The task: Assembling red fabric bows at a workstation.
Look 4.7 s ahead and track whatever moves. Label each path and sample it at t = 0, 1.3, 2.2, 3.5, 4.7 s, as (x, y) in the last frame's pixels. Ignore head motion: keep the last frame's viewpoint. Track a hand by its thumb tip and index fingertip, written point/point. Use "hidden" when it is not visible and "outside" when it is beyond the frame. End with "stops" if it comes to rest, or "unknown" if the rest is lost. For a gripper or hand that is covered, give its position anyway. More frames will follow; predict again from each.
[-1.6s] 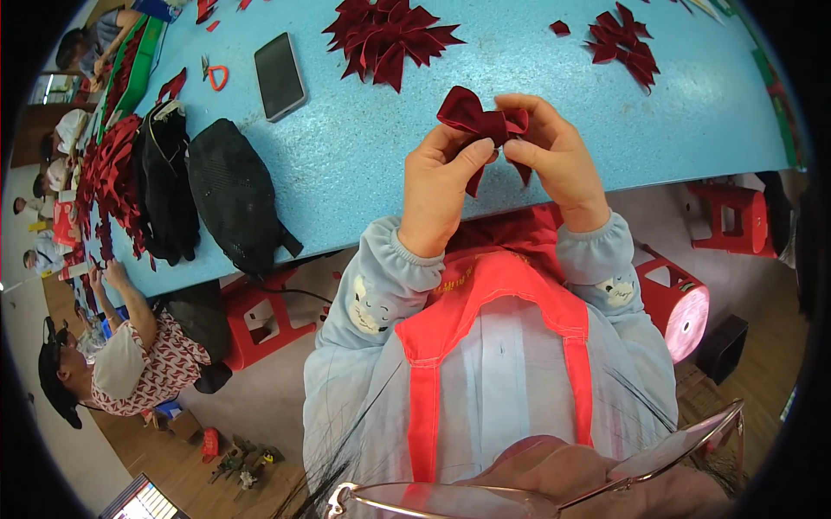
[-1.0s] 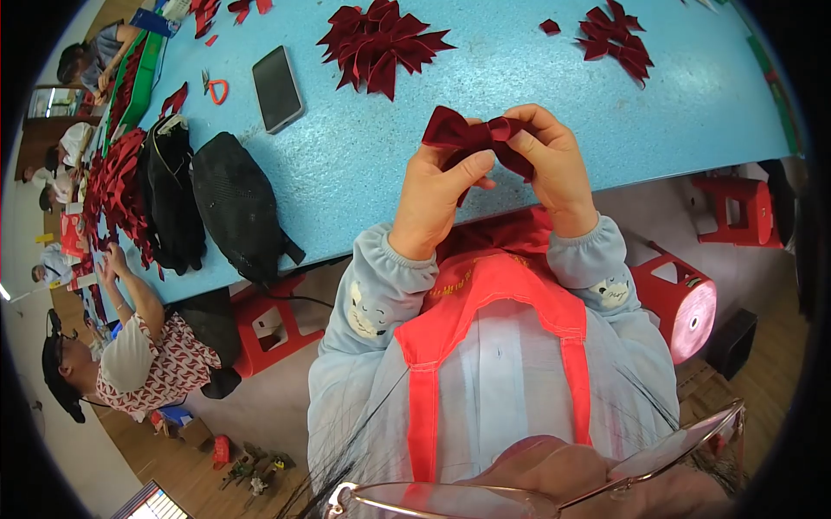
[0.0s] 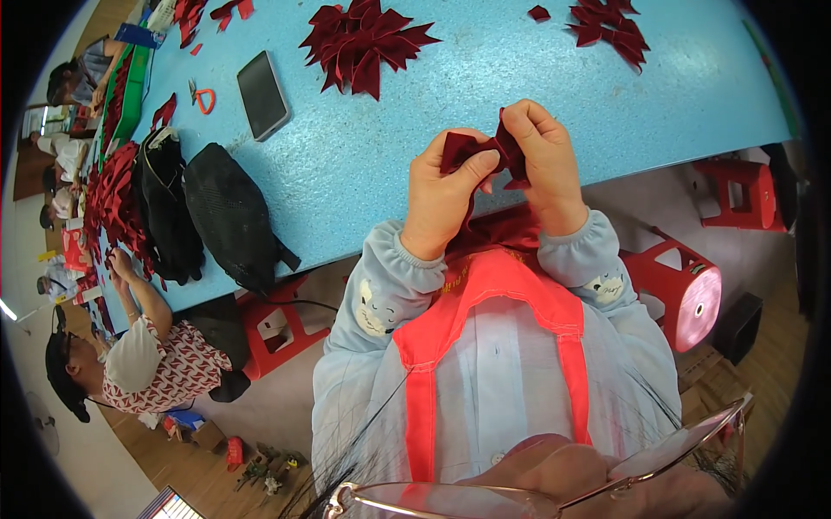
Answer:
dark red velvet bow: (488, 148) (463, 134) (491, 121) (484, 121) (474, 136)
left hand: (497, 155)/(491, 142) (456, 135)/(446, 123) (463, 119)/(473, 113) (456, 132)/(470, 134) (446, 151)/(453, 149)
right hand: (509, 118)/(509, 122) (507, 148)/(497, 138) (521, 102)/(509, 99) (518, 110)/(502, 113) (513, 120)/(501, 110)

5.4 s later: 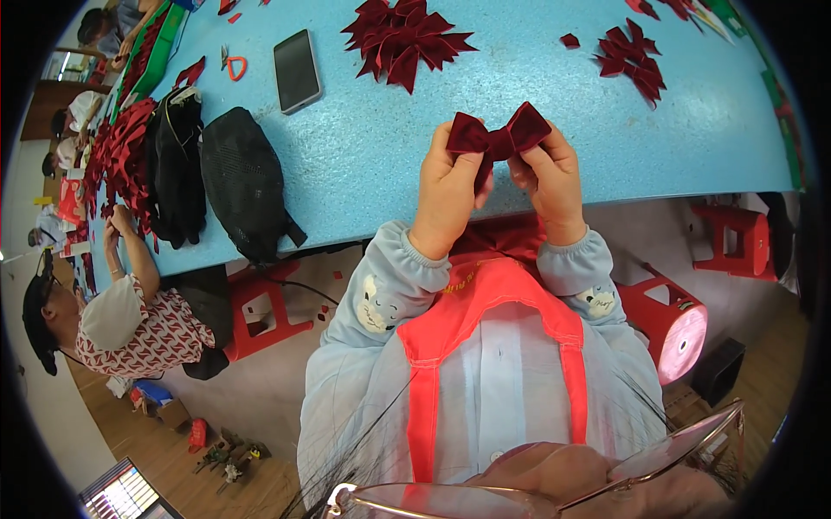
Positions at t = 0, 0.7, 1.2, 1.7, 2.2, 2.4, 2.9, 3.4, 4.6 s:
dark red velvet bow: (500, 143) (510, 157) (509, 158) (512, 160) (517, 168) (516, 174) (512, 177) (510, 163) (507, 131)
left hand: (474, 136)/(478, 134) (493, 149)/(498, 148) (489, 152)/(490, 150) (486, 155)/(491, 148) (498, 162)/(517, 147) (500, 165)/(518, 156) (496, 166)/(507, 160) (484, 152)/(495, 145) (473, 134)/(490, 134)
right hand: (526, 141)/(517, 125) (529, 140)/(519, 140) (536, 144)/(533, 139) (543, 148)/(541, 141) (544, 149)/(544, 142) (541, 155)/(541, 147) (537, 153)/(537, 142) (534, 154)/(527, 137) (539, 115)/(520, 107)

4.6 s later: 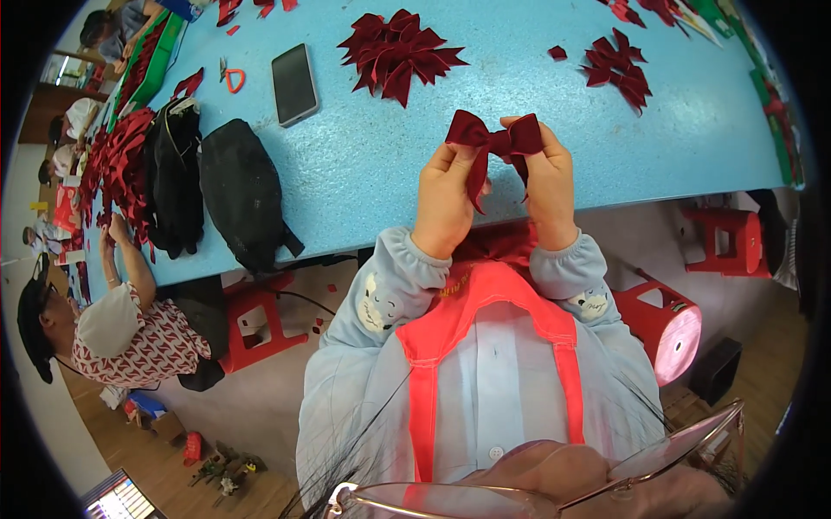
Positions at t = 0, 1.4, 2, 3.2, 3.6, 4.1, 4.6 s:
dark red velvet bow: (497, 141) (490, 154) (489, 143) (487, 154) (500, 155) (500, 158) (482, 163)
left hand: (465, 145)/(481, 145) (471, 177)/(485, 169) (452, 147)/(465, 139) (460, 146)/(473, 140) (470, 149)/(481, 141) stops
right hand: (527, 125)/(509, 118) (498, 155)/(484, 139) (502, 139)/(491, 124) (517, 144)/(505, 124) (529, 139)/(516, 134) (526, 147)/(518, 145) (500, 161)/(492, 149)

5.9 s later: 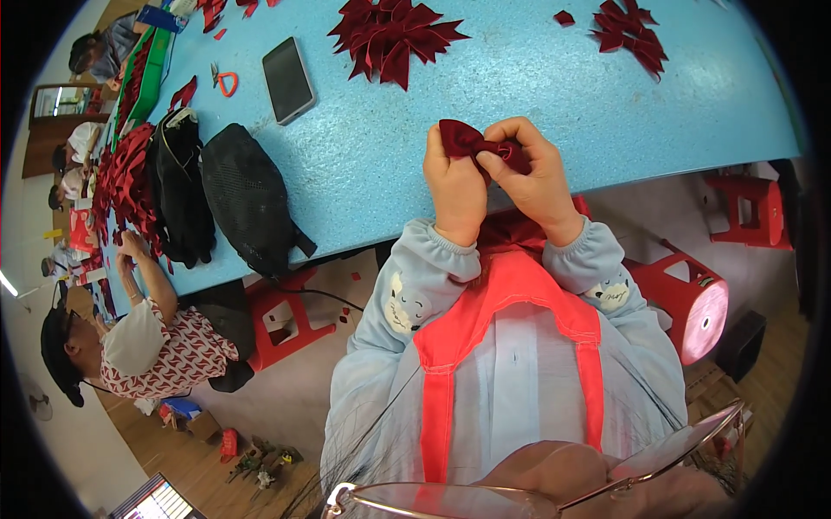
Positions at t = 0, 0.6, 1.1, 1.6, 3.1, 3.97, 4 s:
dark red velvet bow: (487, 148) (492, 139) (485, 147) (479, 136) (503, 126) (482, 120) (478, 117)
left hand: (464, 136)/(469, 137) (472, 127)/(481, 136) (457, 132)/(471, 133) (453, 128)/(468, 131) (491, 148)/(489, 145) (465, 123)/(461, 108) (464, 122)/(459, 107)
right hand: (487, 159)/(492, 142) (496, 151)/(501, 134) (494, 160)/(497, 144) (524, 143)/(512, 109) (538, 111)/(523, 87) (501, 108)/(496, 92) (505, 111)/(500, 96)

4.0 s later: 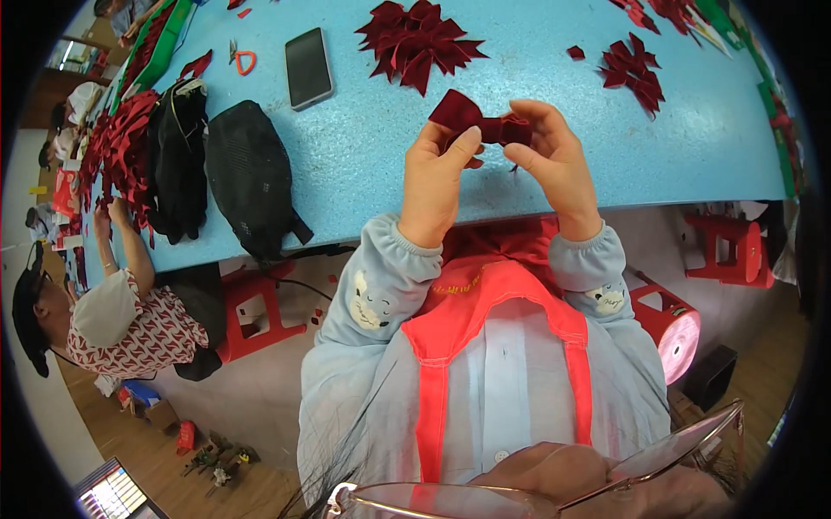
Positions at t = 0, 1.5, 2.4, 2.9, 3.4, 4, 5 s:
dark red velvet bow: (490, 130) (508, 134) (512, 141) (515, 144) (520, 144) (528, 149) (537, 171)
left hand: (476, 133)/(472, 119) (487, 133)/(484, 126) (511, 145)/(508, 133) (518, 153)/(514, 140) (524, 153)/(522, 141) (529, 157)/(520, 133) (510, 167)/(524, 145)
right hand: (516, 127)/(512, 113) (538, 118)/(526, 110) (536, 135)/(526, 123) (537, 136)/(527, 124) (541, 136)/(531, 126) (549, 129)/(537, 118) (559, 141)/(543, 131)

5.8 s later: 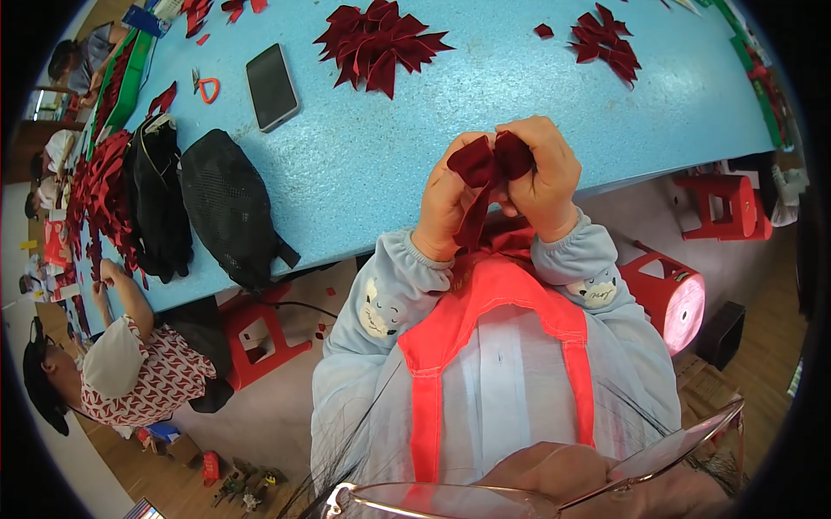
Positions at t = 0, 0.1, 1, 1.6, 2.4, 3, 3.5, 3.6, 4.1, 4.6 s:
dark red velvet bow: (493, 162) (493, 160) (514, 158) (504, 152) (496, 149) (498, 146) (495, 148) (498, 150) (500, 155) (503, 148)
left hand: (477, 156)/(496, 140) (475, 151)/(492, 136) (489, 138)/(513, 142) (483, 138)/(500, 139) (472, 131)/(495, 135) (472, 132)/(490, 138) (474, 148)/(480, 147) (476, 150)/(483, 149) (475, 143)/(480, 147) (470, 152)/(488, 125)
right hand: (516, 138)/(507, 126) (517, 137)/(509, 124) (527, 127)/(525, 118) (525, 125)/(527, 116) (514, 130)/(521, 106) (523, 119)/(519, 102) (522, 121)/(519, 106) (521, 121)/(518, 106) (525, 125)/(523, 118) (528, 113)/(516, 116)

